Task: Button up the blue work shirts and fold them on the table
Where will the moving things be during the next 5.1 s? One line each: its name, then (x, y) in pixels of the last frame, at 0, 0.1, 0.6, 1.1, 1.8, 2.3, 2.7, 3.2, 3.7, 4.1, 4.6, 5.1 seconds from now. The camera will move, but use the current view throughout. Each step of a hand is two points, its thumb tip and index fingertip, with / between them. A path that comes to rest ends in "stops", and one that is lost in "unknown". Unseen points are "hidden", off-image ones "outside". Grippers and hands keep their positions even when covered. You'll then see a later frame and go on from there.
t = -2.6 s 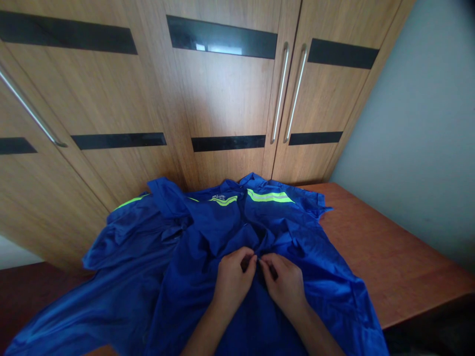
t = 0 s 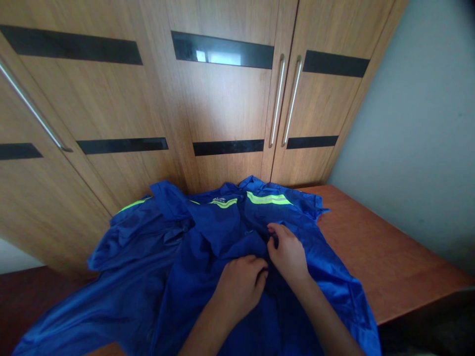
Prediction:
left hand: (264, 273)/(270, 274) (260, 260)/(267, 256) (252, 240)/(256, 238) (249, 241)/(256, 236) (258, 259)/(258, 259) (251, 238)/(251, 241) (246, 241)/(247, 241) (252, 243)/(255, 242) (251, 244)/(256, 243) (250, 244)/(255, 244) (251, 244)/(256, 243) (252, 245)/(259, 245)
right hand: (274, 238)/(267, 226) (275, 238)/(269, 225) (280, 239)/(269, 236) (281, 241)/(275, 235) (271, 232)/(270, 232) (266, 235)/(262, 234) (263, 234)/(263, 235) (260, 240)/(258, 239) (262, 236)/(260, 239) (261, 238)/(259, 238) (260, 239)/(258, 237) (259, 244)/(257, 241)

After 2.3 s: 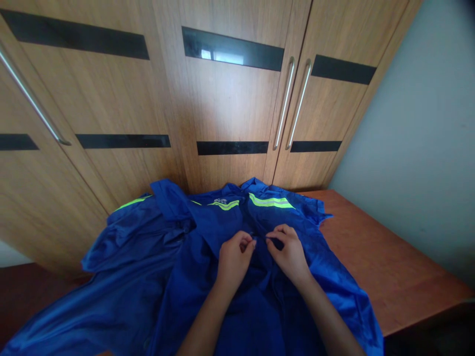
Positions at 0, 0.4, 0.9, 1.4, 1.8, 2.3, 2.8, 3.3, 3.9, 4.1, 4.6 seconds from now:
left hand: (254, 242)/(254, 245) (248, 244)/(250, 245) (255, 247)/(258, 246) (254, 248)/(259, 247) (253, 247)/(258, 248) (254, 248)/(259, 247) (255, 249)/(262, 250) (256, 246)/(259, 247) (256, 246)/(259, 248) (255, 247)/(259, 248) (259, 251)/(265, 251)
right hand: (270, 239)/(265, 238) (267, 238)/(266, 239) (264, 244)/(261, 243) (266, 240)/(263, 243) (265, 242)/(262, 242) (264, 243)/(261, 241) (263, 248)/(260, 245) (265, 247)/(262, 251) (265, 244)/(263, 248) (265, 244)/(264, 249) (271, 253)/(267, 251)

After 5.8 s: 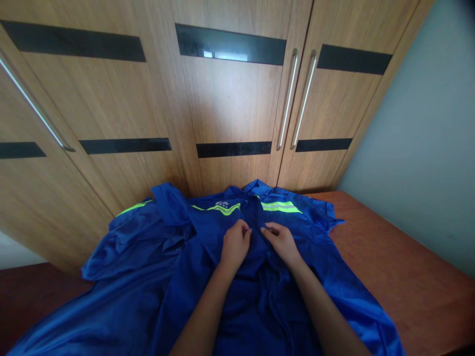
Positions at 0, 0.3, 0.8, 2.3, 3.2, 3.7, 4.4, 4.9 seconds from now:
left hand: (248, 232)/(250, 232) (251, 224)/(250, 223) (249, 235)/(253, 234) (256, 230)/(256, 233) (255, 234)/(259, 234) (256, 239)/(260, 240) (248, 236)/(250, 240) (246, 219)/(248, 220)
right hand: (262, 229)/(260, 229) (261, 231)/(259, 229) (263, 231)/(260, 228) (257, 242)/(253, 235) (261, 229)/(263, 235) (265, 233)/(264, 236) (266, 225)/(263, 218) (267, 225)/(264, 218)

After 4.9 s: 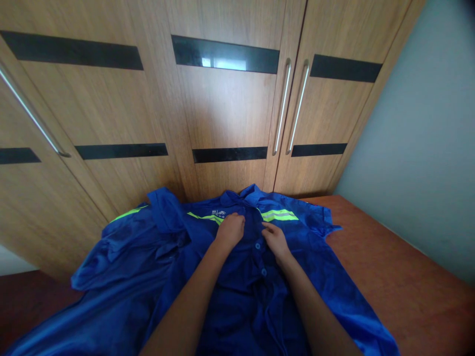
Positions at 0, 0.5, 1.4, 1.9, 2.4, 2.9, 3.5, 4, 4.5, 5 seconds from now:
left hand: (242, 225)/(244, 226) (244, 224)/(248, 225) (246, 232)/(249, 230) (243, 224)/(244, 224) (244, 229)/(247, 227) (244, 231)/(249, 228) (249, 230)/(251, 232) (246, 233)/(246, 232) (247, 236)/(247, 234) (250, 233)/(250, 231)
right hand: (263, 231)/(260, 223) (260, 226)/(259, 222) (261, 226)/(257, 223) (261, 226)/(258, 222) (256, 233)/(252, 228) (253, 238)/(249, 230) (247, 246)/(243, 227) (250, 236)/(247, 227) (253, 235)/(251, 234) (255, 229)/(255, 236)

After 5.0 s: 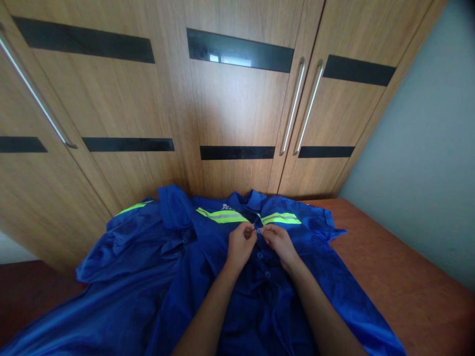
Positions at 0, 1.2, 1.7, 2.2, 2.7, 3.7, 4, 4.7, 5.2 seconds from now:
left hand: (256, 233)/(256, 230) (246, 220)/(251, 221) (253, 219)/(254, 217) (248, 206)/(246, 208) (246, 213)/(246, 213) (247, 214)/(250, 213) (247, 216)/(251, 214) (250, 212)/(249, 214) (249, 217)/(250, 217)
right hand: (261, 229)/(261, 236) (262, 216)/(259, 218) (267, 218)/(261, 212) (270, 213)/(263, 207) (261, 217)/(257, 210) (257, 224)/(253, 213) (256, 227)/(253, 213) (247, 234)/(246, 212) (254, 220)/(249, 215)

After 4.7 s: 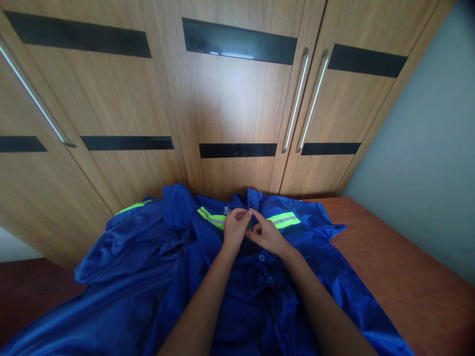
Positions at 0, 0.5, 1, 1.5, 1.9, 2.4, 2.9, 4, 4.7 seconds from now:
left hand: (250, 211)/(249, 214) (249, 216)/(251, 216) (251, 217)/(251, 215) (252, 217)/(253, 215) (252, 217)/(254, 218) (257, 232)/(262, 232) (243, 198)/(237, 192) (234, 191)/(232, 190) (239, 146)/(234, 143)
right hand: (247, 234)/(247, 211) (254, 220)/(250, 214) (257, 216)/(255, 217) (257, 213)/(256, 219) (259, 217)/(257, 220) (250, 198)/(255, 192) (278, 188)/(271, 182) (295, 173)/(290, 169) (313, 151)/(314, 158)

